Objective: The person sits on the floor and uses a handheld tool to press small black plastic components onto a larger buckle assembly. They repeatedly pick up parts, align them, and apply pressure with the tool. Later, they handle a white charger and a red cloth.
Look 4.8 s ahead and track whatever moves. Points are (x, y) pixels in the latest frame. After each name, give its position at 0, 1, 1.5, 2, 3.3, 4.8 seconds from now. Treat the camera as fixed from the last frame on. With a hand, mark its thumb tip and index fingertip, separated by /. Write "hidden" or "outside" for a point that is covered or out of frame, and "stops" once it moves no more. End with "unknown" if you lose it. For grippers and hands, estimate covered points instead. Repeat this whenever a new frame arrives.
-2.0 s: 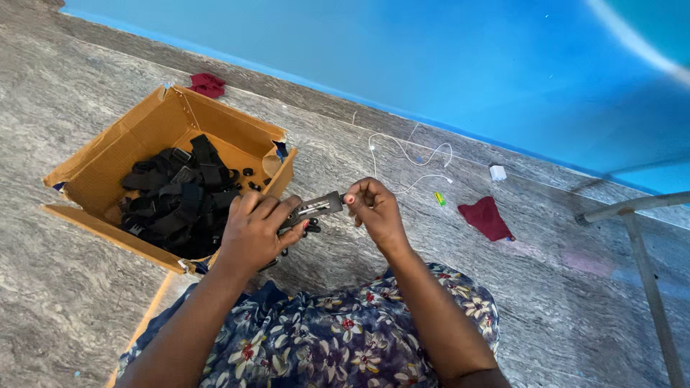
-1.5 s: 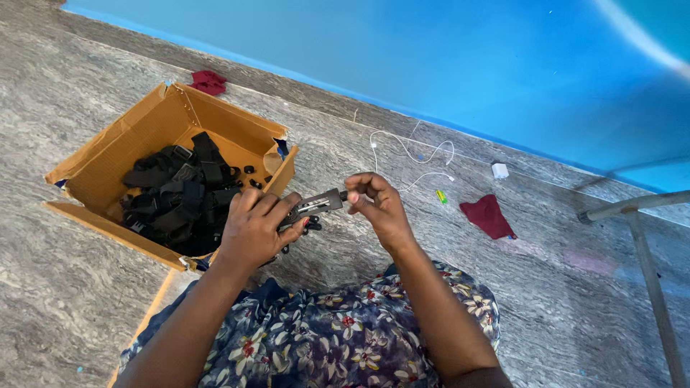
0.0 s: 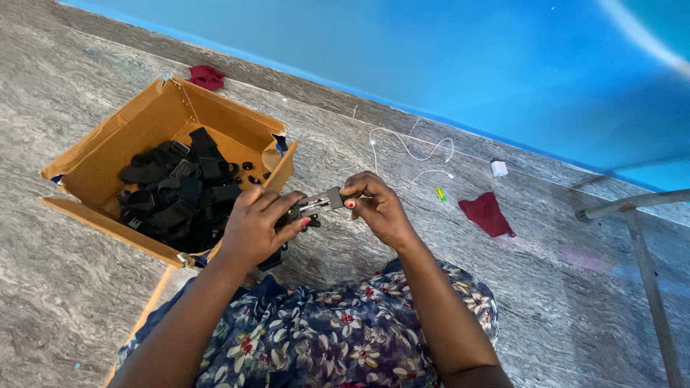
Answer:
black clamp mount with strap: (307, 207) (309, 226) (315, 234) stops
left hand: (307, 226)/(297, 196) (302, 210)/(322, 229) (308, 217)/(331, 236) (303, 212)/(331, 237) (304, 210)/(327, 238) (307, 214)/(325, 243)
right hand: (345, 202)/(344, 194) (341, 198)/(333, 189) (339, 198)/(332, 192) (333, 207)/(326, 199) (335, 207)/(330, 195) (332, 216)/(328, 209)

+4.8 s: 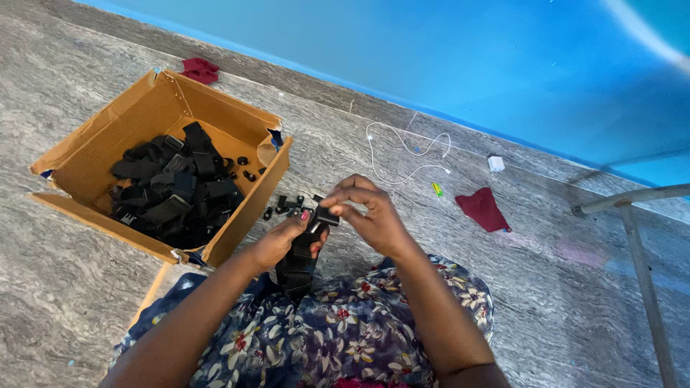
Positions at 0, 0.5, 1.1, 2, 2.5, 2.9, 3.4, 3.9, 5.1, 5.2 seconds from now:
black clamp mount with strap: (308, 234) (307, 234) (306, 230) (308, 215) (308, 201) (312, 207) (311, 209) (309, 206) stops
left hand: (305, 210)/(323, 240) (305, 211)/(321, 241) (293, 204)/(321, 237) (313, 221)/(312, 207) (310, 216)/(299, 191) (314, 226)/(304, 197) (314, 225)/(301, 197) (311, 221)/(298, 194) stops
right hand: (330, 213)/(325, 205) (325, 215)/(327, 201) (322, 215)/(334, 199) (330, 202)/(341, 198) (343, 191)/(344, 175) (346, 188)/(349, 195) (341, 190)/(346, 189) (348, 185)/(350, 194) (345, 189)/(345, 190) (342, 194)/(343, 184)

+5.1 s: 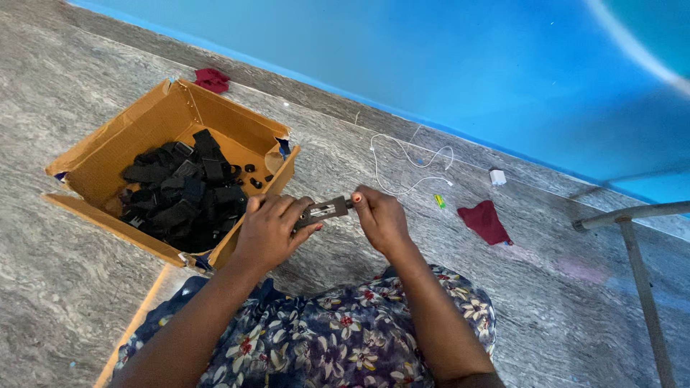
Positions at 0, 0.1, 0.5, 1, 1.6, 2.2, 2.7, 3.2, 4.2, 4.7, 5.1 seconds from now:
right hand: (350, 197)/(350, 198) (348, 201)/(349, 192) (347, 194)/(349, 200) (345, 200)/(348, 202) (345, 204)/(347, 196) (345, 210)/(347, 198) (342, 203)/(345, 203) (337, 216)/(340, 200) (345, 199)/(351, 212) (343, 199)/(349, 207) (342, 200)/(347, 206)

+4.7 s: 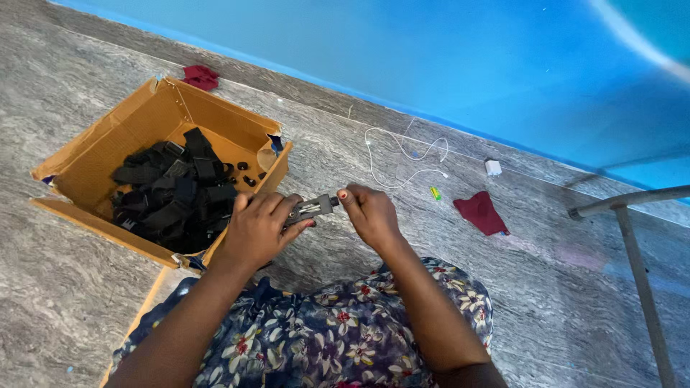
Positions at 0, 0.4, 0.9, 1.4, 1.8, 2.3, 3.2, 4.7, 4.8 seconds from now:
right hand: (335, 194)/(342, 202) (335, 195)/(340, 201) (334, 198)/(337, 197) (331, 195)/(336, 200) (328, 198)/(334, 201) (332, 193)/(335, 204) (330, 207)/(335, 204) (334, 195)/(335, 203) (334, 197)/(337, 200)

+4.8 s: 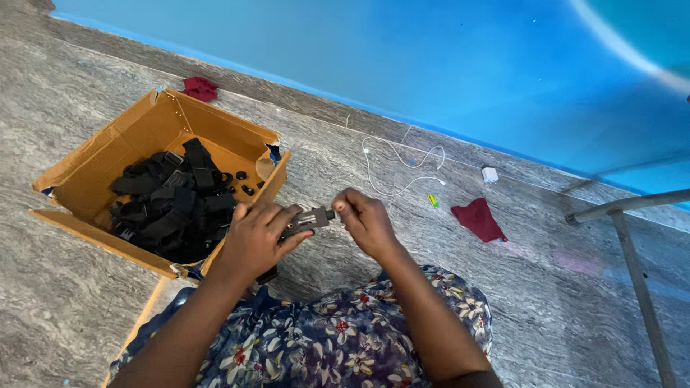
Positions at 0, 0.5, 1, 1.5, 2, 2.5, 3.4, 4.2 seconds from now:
black clamp mount with strap: (301, 222) (299, 221) (298, 218) (305, 237) (311, 231) (310, 227) (310, 231) (303, 224)
left hand: (307, 239)/(294, 211) (304, 237)/(291, 210) (302, 234)/(288, 206) (300, 223)/(322, 241) (312, 237)/(309, 225) (306, 233)/(307, 237) (308, 230)/(312, 240) (304, 233)/(297, 215)
right hand: (331, 205)/(335, 207) (331, 205)/(338, 211) (326, 217)/(330, 203) (330, 210)/(322, 201) (324, 213)/(337, 225) (328, 213)/(332, 211) (331, 206)/(340, 218) (320, 212)/(331, 213)

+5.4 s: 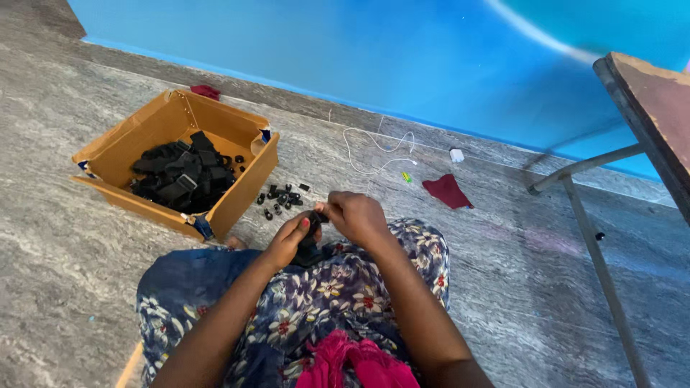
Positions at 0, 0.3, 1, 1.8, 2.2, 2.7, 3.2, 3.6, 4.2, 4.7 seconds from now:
black clamp mount with strap: (309, 232) (312, 237) (306, 223) (289, 202) (289, 206) (291, 209) (299, 218) (296, 209) stops
left hand: (306, 218)/(320, 227) (301, 217)/(323, 226) (309, 197)/(329, 208) (287, 181)/(302, 192) (288, 193)/(303, 203) (289, 193)/(306, 205) (302, 210)/(311, 208) (292, 197)/(307, 202) (291, 196)/(307, 202) (293, 197)/(307, 208)
right hand: (320, 209)/(329, 204) (327, 214)/(322, 197) (344, 189)/(346, 183) (305, 171)/(304, 167) (306, 171)/(313, 181) (300, 180)/(306, 185) (306, 185)/(319, 196) (311, 182)/(311, 185) (315, 168)/(318, 186) (314, 169)/(312, 178)

